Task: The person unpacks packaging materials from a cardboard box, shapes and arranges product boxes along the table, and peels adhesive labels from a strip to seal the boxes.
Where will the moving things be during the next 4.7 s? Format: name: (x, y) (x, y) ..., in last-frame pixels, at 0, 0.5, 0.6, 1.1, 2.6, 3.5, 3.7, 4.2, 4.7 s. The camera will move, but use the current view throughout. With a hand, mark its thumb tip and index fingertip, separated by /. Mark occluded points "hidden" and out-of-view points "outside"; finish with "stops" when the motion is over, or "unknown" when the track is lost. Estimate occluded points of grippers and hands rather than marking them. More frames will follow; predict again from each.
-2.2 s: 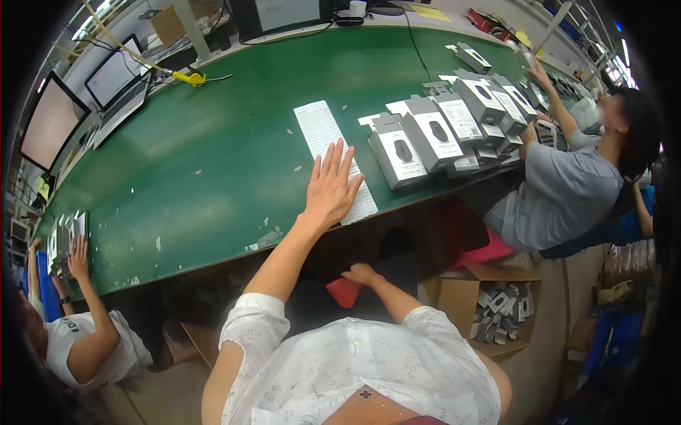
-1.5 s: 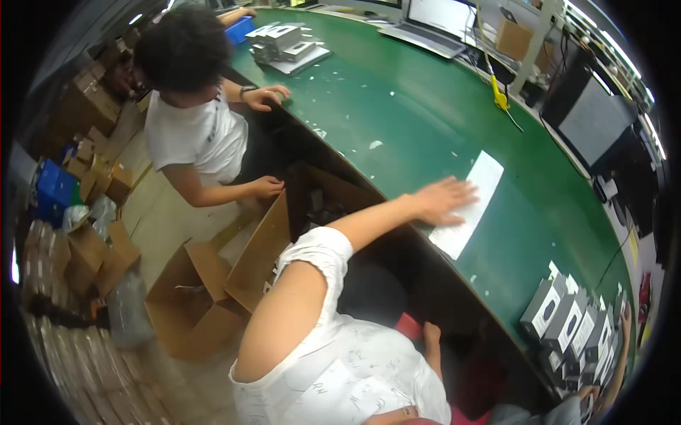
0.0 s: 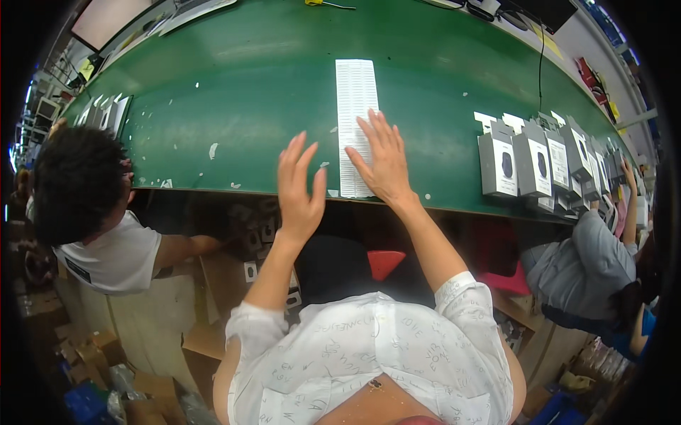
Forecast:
large open cardboard carton of product boxes: (245, 260) (245, 260) (245, 260) (245, 260) (245, 260) (245, 260) (245, 260) (252, 260) (235, 274)
bunch of grey and white product boxes: (516, 165) (516, 165) (516, 165) (516, 165) (526, 151) (518, 144) (512, 147) stops
left hand: (319, 170)/(316, 145) (347, 76)/(328, 60) (354, 76)/(337, 63) (330, 70)/(320, 49) (525, 149)/(487, 113) (511, 136)/(481, 104) (485, 122)/(461, 91) (306, 272)/(304, 269) (289, 245)/(287, 243)
right hand: (349, 151)/(361, 119) (373, 85)/(386, 68) (372, 77)/(385, 65) (376, 65)/(382, 53) (550, 165)/(546, 161) (544, 157)/(541, 154) (553, 163)/(560, 161) (355, 222)/(342, 223) (391, 198)/(390, 186)

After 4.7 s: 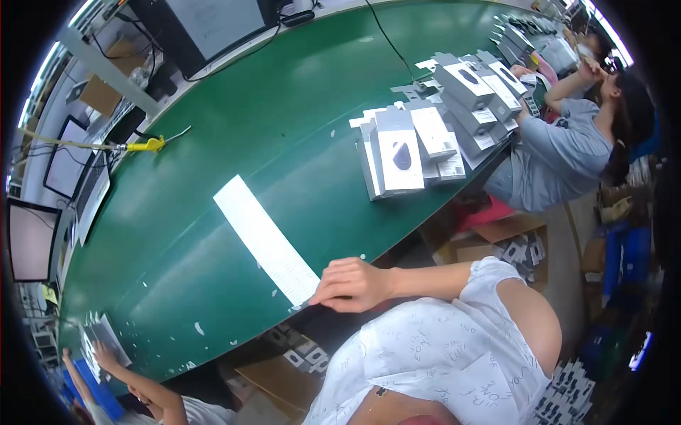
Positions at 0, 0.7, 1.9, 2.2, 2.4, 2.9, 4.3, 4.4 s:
large open cardboard carton of product boxes: (282, 372) (294, 362) (281, 370) (279, 372) (280, 367) (288, 362) (299, 366) (299, 366)
left hand: (300, 328)/(298, 326) (360, 346)/(359, 347) (349, 388)/(347, 388) (339, 402)/(340, 404) (337, 402)/(339, 400) (347, 376)/(348, 379) (336, 380)/(336, 377) (335, 376)/(336, 373)
right hand: (327, 302)/(319, 299) (348, 367)/(343, 370) (345, 363)/(335, 360) (347, 314)/(341, 310) (346, 301)/(341, 299) (348, 300)/(342, 297) (310, 378)/(307, 375) (310, 378)/(307, 375)

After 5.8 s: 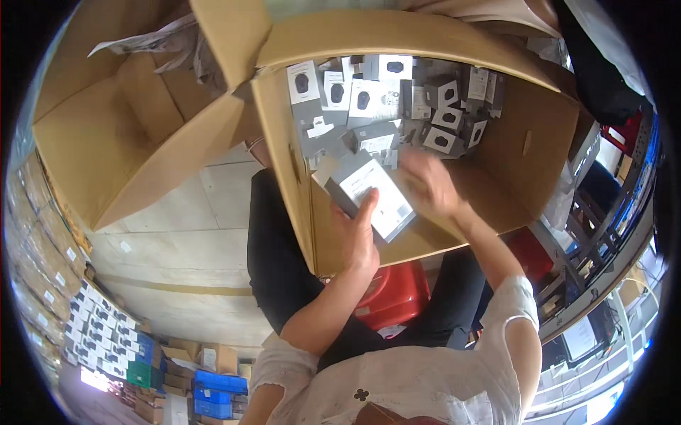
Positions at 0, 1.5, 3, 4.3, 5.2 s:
grey and white product box: (370, 197) (611, 324) hidden hidden (585, 332)
grey and white product box: (377, 141) (592, 324) hidden hidden (569, 378)
grey and white product box: hidden hidden (330, 146) (547, 332) (577, 392)
grey and white product box: hidden hidden (357, 165) (429, 139) (593, 368)
left hand: (381, 190)/(359, 181) (614, 316)/(628, 299) (342, 164)/(319, 168) (447, 227)/(438, 207) (594, 400)/(599, 378)
right hand: (415, 183)/(414, 158) (603, 308)/(604, 299) (327, 123)/(341, 118) (541, 362)/(543, 350) (567, 378)/(582, 396)

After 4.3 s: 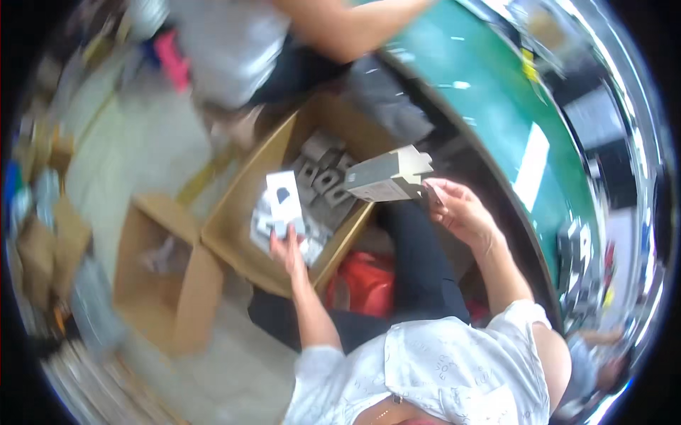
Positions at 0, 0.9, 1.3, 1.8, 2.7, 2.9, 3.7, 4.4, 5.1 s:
grey and white product box: (385, 176) (480, 116) (469, 70) (484, 78) stops
grey and white product box: (283, 202) (466, 110) (515, 108) stops
left hand: (297, 220)/(290, 217) (510, 74)/(498, 81) (537, 144)/(520, 85) unknown
right hand: (444, 186)/(431, 181) (498, 143)/(536, 105) (482, 58)/(498, 58) (493, 114)/(509, 102) (602, 253)/(613, 230) (572, 281)/(593, 254) (612, 294)/(630, 277) (604, 362)/(609, 379) unknown

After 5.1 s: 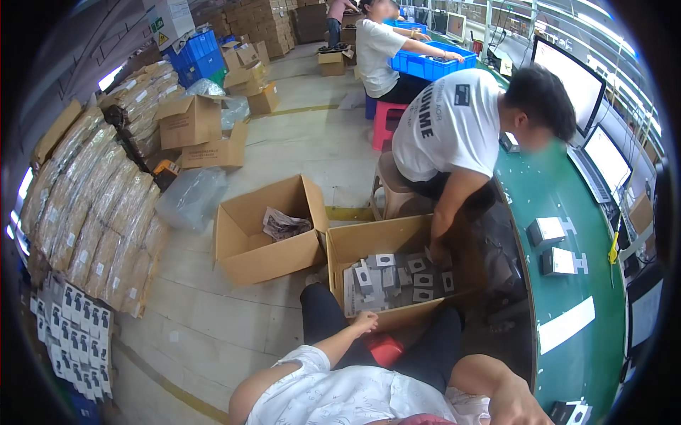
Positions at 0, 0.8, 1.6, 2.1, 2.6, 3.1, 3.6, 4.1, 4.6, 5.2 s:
left hand: (376, 316)/(377, 317) (378, 317)/(378, 319) (389, 314)/(387, 316) (374, 312)/(372, 313) (375, 308)/(375, 309) (377, 312)/(376, 314) (362, 311)/(363, 313) (359, 314)/(356, 314) (370, 310)/(363, 308) (377, 313)/(375, 317)

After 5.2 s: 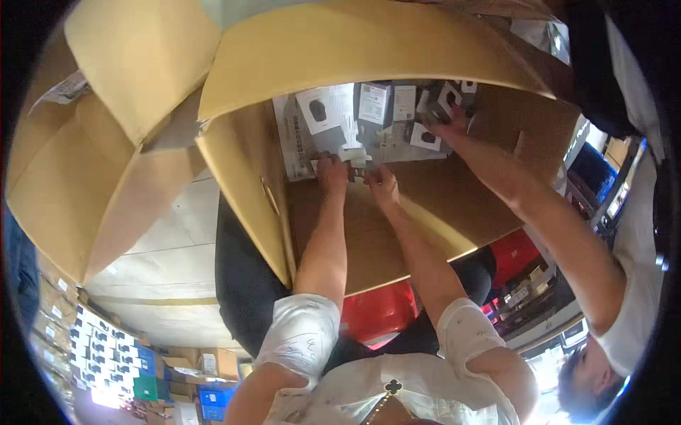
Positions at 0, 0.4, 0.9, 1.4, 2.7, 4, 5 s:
pair of grey and white product boxes: (338, 163) (310, 166) (319, 159) (382, 155) (639, 272) hidden hidden
grey and white product box: (371, 106) (371, 106) (373, 122) (450, 192) (613, 259) hidden hidden
grey and white product box: hidden hidden hidden hidden hidden (370, 94) (364, 229)
left hand: (334, 158)/(329, 159) (328, 169)/(332, 170) (334, 180)/(332, 184) (369, 185)/(361, 182) (629, 271)/(637, 259) (388, 224)/(381, 197) (372, 231)/(329, 195)
right hand: (361, 176)/(365, 174) (341, 204)/(340, 194) (358, 143)/(368, 139) (436, 225)/(436, 213) (566, 318)/(578, 310) (361, 111)/(360, 88) (383, 114)/(406, 100)

